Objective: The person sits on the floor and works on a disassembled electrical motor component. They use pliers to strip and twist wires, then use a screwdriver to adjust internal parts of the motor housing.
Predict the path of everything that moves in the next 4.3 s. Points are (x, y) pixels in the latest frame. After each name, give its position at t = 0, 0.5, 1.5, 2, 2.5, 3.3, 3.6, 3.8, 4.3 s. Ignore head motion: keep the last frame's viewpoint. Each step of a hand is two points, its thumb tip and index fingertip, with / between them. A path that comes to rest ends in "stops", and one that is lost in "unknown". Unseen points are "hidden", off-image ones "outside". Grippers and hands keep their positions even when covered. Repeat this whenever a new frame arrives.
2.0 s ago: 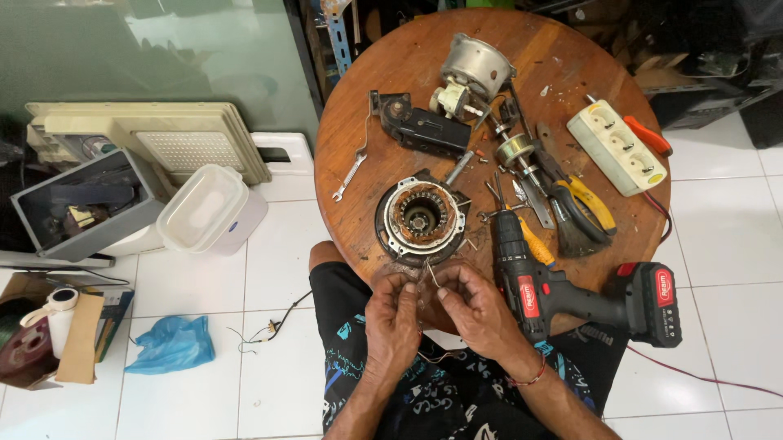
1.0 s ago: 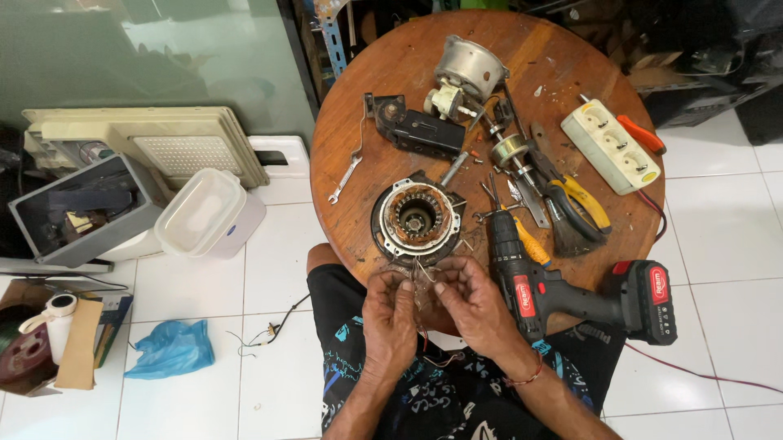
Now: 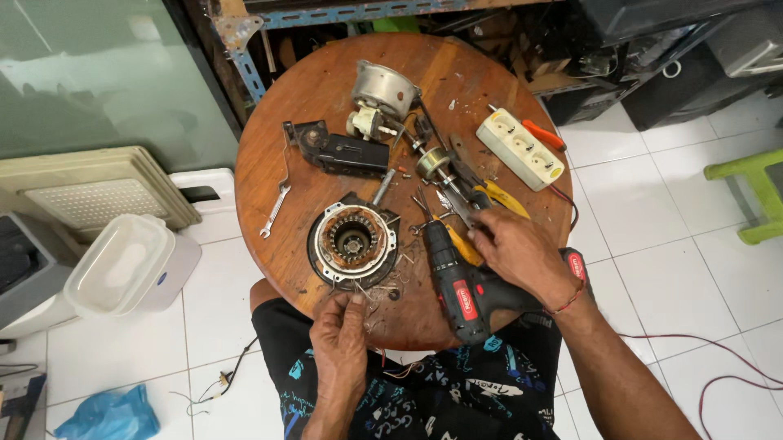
yellow and black pliers: (492, 196) (484, 190) (405, 311) stops
right hand: (472, 233)/(470, 219) (479, 206)/(496, 181) (417, 330)/(411, 301) (411, 323)/(416, 303) (406, 327)/(408, 291) (413, 319)/(415, 286) (420, 316)/(409, 278) (425, 317)/(407, 275) (417, 320)/(414, 295)

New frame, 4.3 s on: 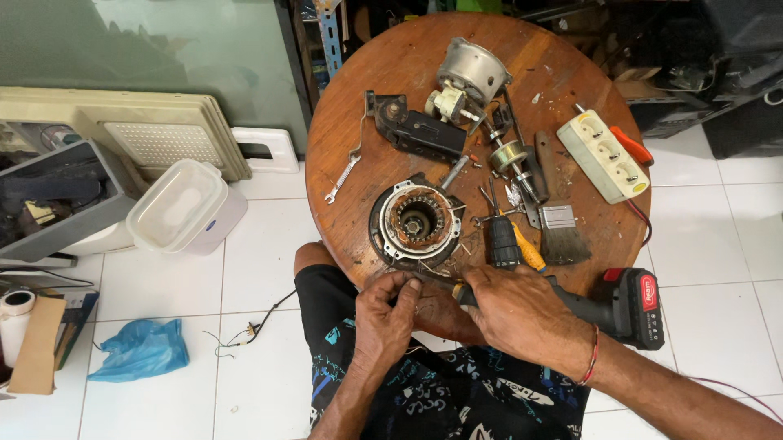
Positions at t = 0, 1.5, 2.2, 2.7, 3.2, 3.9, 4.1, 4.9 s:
yellow and black pliers: (462, 292) (563, 200) (603, 211) stops
bundle of coloured wires: (412, 330) (433, 339) (461, 323) (494, 321) (523, 320) (519, 283) (507, 285) (515, 298)
left hand: (415, 280)/(420, 292) (399, 309)/(401, 275) (474, 268)/(462, 239) (507, 245)/(517, 251) (533, 251)/(533, 277) (518, 266)/(524, 263) (503, 276)/(520, 273) (519, 306)/(517, 290)
right hand: (469, 309)/(470, 284) (560, 218)/(580, 199) (519, 297)/(499, 241) (527, 232)/(506, 247) (543, 224)/(519, 238) (543, 256)/(524, 235) (554, 251)/(534, 251) (534, 275)/(532, 274)

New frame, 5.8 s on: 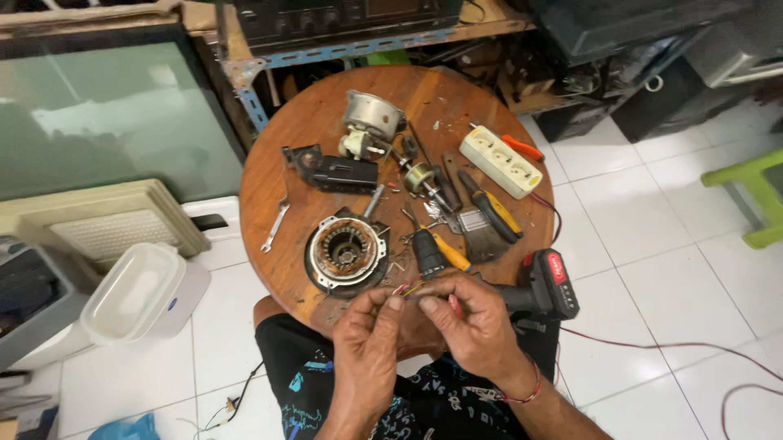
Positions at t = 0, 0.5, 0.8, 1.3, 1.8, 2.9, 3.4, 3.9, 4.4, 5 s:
yellow and black pliers: (489, 208) (477, 199) (493, 193) (428, 312) (413, 314) (457, 298) (455, 282) (486, 316) (477, 304) (420, 325)
bundle of coloured wires: (407, 292) (373, 305) (359, 302) (366, 295) (364, 293) (386, 299) (398, 305) (401, 307) (387, 301) (365, 296)
left hand: (395, 298)/(404, 300) (366, 297)/(373, 302) (350, 296)/(364, 309) (357, 290)/(362, 289) (361, 296)/(369, 308) (374, 303)/(389, 305) (396, 314)/(400, 309) (394, 305)/(396, 301) (393, 305)/(381, 299) (369, 301)/(360, 301)
right hand: (425, 301)/(418, 295) (470, 215)/(464, 169) (489, 198)/(500, 199) (418, 328)/(411, 285) (408, 330)/(404, 279) (425, 314)/(428, 286) (417, 295)/(425, 265) (438, 313)/(449, 288) (437, 306)/(441, 282) (411, 331)/(414, 288)

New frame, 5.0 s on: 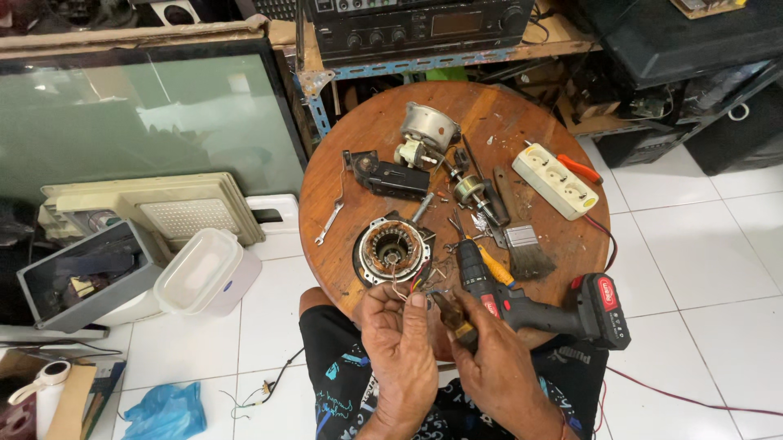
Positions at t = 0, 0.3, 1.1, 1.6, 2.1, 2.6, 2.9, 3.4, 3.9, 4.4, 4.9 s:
yellow and black pliers: (459, 326) (458, 326) (456, 326) (453, 332) (459, 328) (462, 328) (463, 328) (464, 335) (489, 286) (503, 295) (478, 328)
bundle of coloured wires: (410, 291) (407, 294) (404, 294) (404, 296) (409, 299) (414, 301) (415, 302) (423, 305) (436, 316) (442, 305) (420, 310)
left hand: (413, 295)/(404, 295) (411, 300)/(401, 298) (409, 300)/(399, 306) (412, 302)/(401, 306) (416, 302)/(402, 308) (421, 304)/(408, 308) (425, 305)/(412, 307) (430, 307)/(415, 307) (439, 319)/(435, 318) (436, 307)/(436, 301) (428, 306)/(426, 299)
right hand: (449, 332)/(455, 291) (452, 338)/(456, 292) (454, 343)/(458, 294) (437, 341)/(445, 316) (445, 339)/(452, 298) (446, 337)/(452, 298) (449, 339)/(457, 300) (448, 344)/(455, 321) (457, 300)/(460, 275) (471, 299)/(476, 277) (485, 355)/(480, 292)

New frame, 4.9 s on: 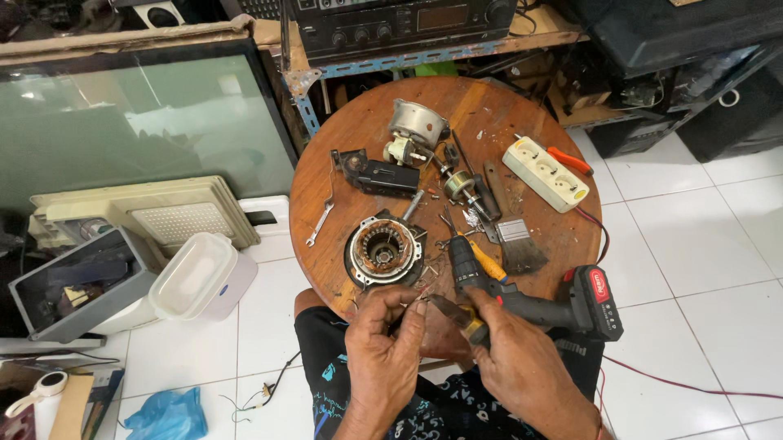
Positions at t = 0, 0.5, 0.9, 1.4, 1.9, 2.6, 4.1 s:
yellow and black pliers: (471, 324) (462, 326) (455, 332) (496, 291) (489, 299) (505, 312) (512, 223)
bundle of coloured wires: (410, 308) (406, 317) (405, 320) (411, 303) (422, 308) (437, 298) (344, 302)
left hand: (418, 304)/(416, 297) (423, 308)/(424, 307) (426, 313)/(427, 312) (402, 307)/(410, 300) (422, 321)/(405, 292) (437, 313)/(435, 294) (313, 270)/(332, 282)
right hand: (478, 350)/(472, 287) (451, 342)/(457, 298) (435, 340)/(440, 323) (455, 308)/(460, 279) (453, 311)/(461, 284) (459, 302)/(470, 280) (373, 330)/(367, 301)

